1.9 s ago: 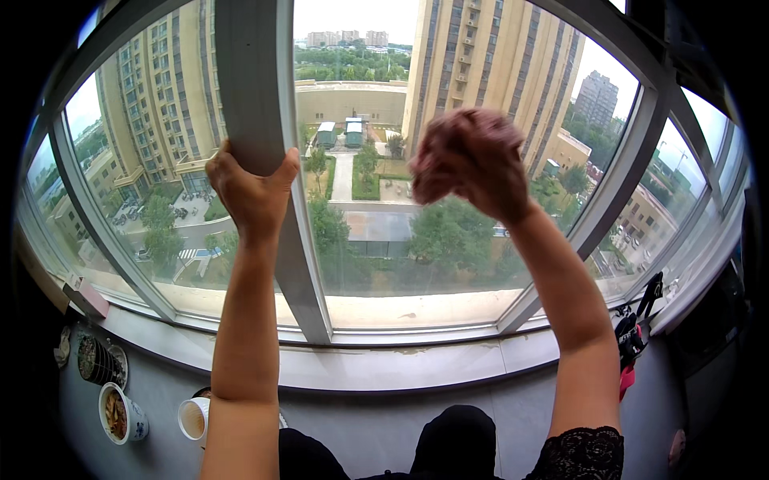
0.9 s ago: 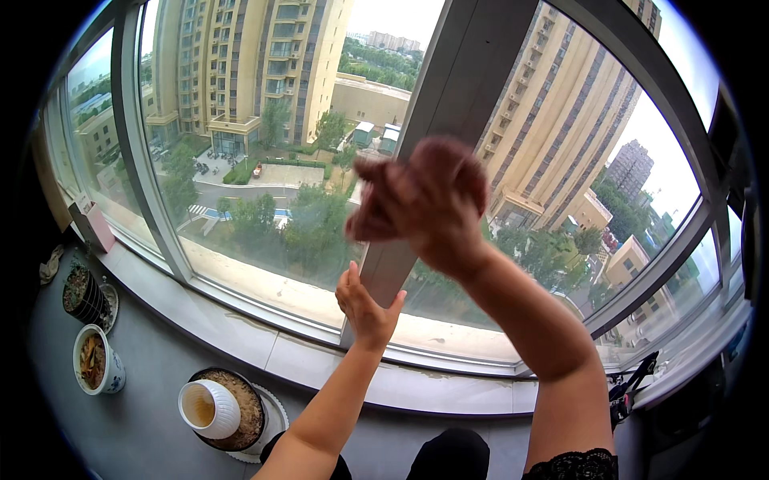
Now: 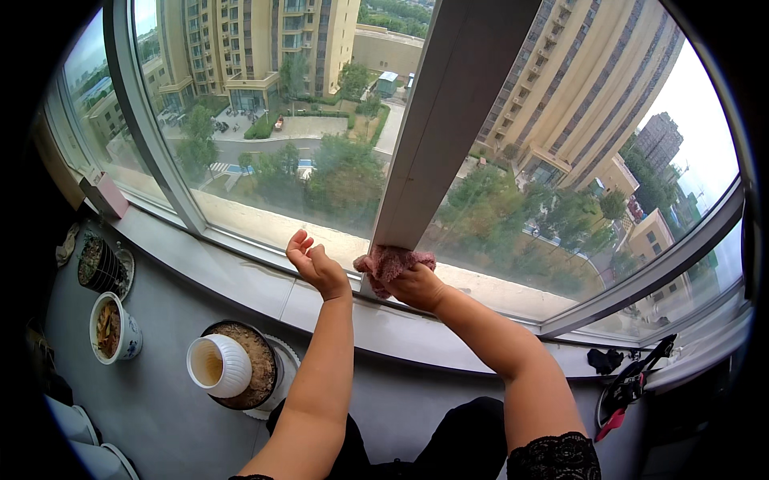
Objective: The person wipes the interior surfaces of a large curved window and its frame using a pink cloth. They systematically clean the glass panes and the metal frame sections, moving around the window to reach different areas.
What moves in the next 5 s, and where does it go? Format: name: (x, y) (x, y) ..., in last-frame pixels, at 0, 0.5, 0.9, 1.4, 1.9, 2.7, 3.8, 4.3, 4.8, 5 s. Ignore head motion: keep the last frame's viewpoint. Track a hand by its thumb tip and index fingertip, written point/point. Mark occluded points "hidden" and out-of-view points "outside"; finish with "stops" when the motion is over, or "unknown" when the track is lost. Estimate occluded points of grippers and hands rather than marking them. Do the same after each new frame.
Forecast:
pink cloth: (393, 266) (419, 158) (386, 268) (480, 148) (628, 140) (547, 51) (676, 96) (738, 177) (678, 240) (601, 297)
left hand: (318, 245)/(305, 231) (310, 228)/(301, 213) (284, 229)/(276, 216) (409, 228)/(368, 200) (406, 234)/(350, 208) (410, 229)/(361, 208) (385, 225)/(342, 206) stops
right hand: (389, 273)/(372, 256) (391, 176)/(380, 149) (388, 274)/(376, 265) (451, 148)/(484, 118) (599, 158)/(620, 119) (526, 73)/(515, 29) (657, 107)/(683, 80) (739, 166)/(733, 168) (669, 235)/(685, 230) (590, 292)/(611, 288)

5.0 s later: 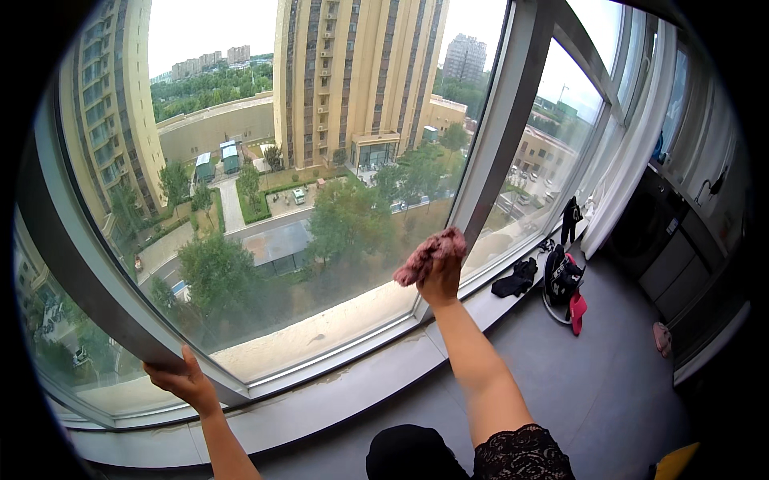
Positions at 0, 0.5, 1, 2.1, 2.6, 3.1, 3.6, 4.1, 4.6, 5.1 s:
pink cloth: (431, 256) (482, 35) (416, 288) (431, 288) (354, 348) (404, 324) (421, 295) (378, 335) (259, 396) (378, 348)
right hand: (417, 259)/(433, 241) (492, 16)/(494, 12) (404, 290)/(413, 281) (418, 291)/(424, 284) (350, 361)/(354, 358) (410, 339)/(410, 330) (409, 304)/(422, 289) (365, 346)/(373, 348) (272, 417)/(271, 400) (358, 359)/(370, 356)

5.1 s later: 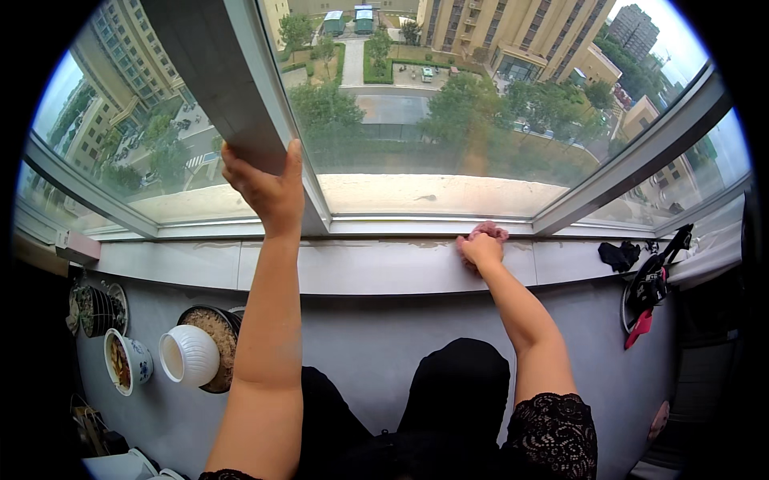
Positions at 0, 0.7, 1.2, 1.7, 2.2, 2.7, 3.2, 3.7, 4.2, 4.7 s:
pink cloth: (483, 240) (319, 129) (145, 20) (238, 213) (102, 32) (135, 38) hidden hidden hidden hidden
left hand: (300, 144)/(228, 136) (304, 156)/(231, 138) (135, 179)/(151, 148) (191, 221)/(237, 193) unknown
right hand: (459, 241)/(470, 244) (330, 149)/(316, 133) (183, 36)/(150, 17) (248, 211)/(233, 196) unknown

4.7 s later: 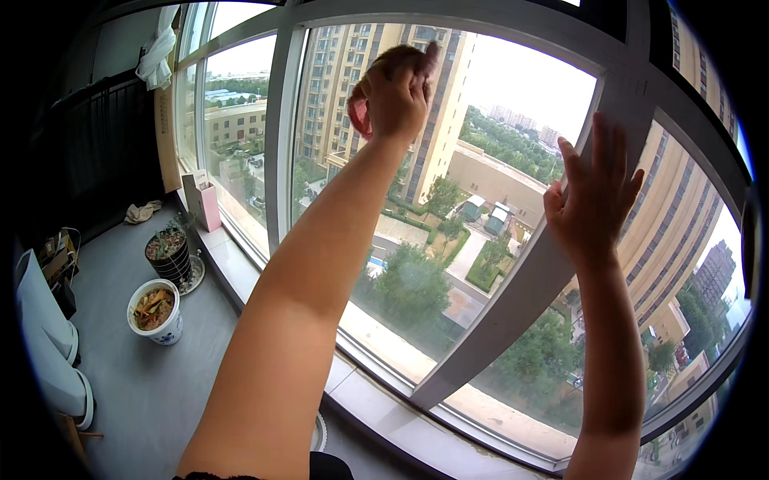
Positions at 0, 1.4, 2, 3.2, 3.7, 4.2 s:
pink cloth: (390, 84) (433, 57) (403, 14) (353, 51) (313, 51) (312, 93)
left hand: (434, 89)/(438, 77) (451, 89)/(470, 77) (438, 37)/outside (373, 38)/(359, 25) (324, 62)/(325, 41) (299, 95)/(307, 78)
right hand: (566, 182)/(568, 142) (587, 198)/(574, 154) (593, 208)/(580, 151) (461, 6)/outside (454, 3)/outside outside

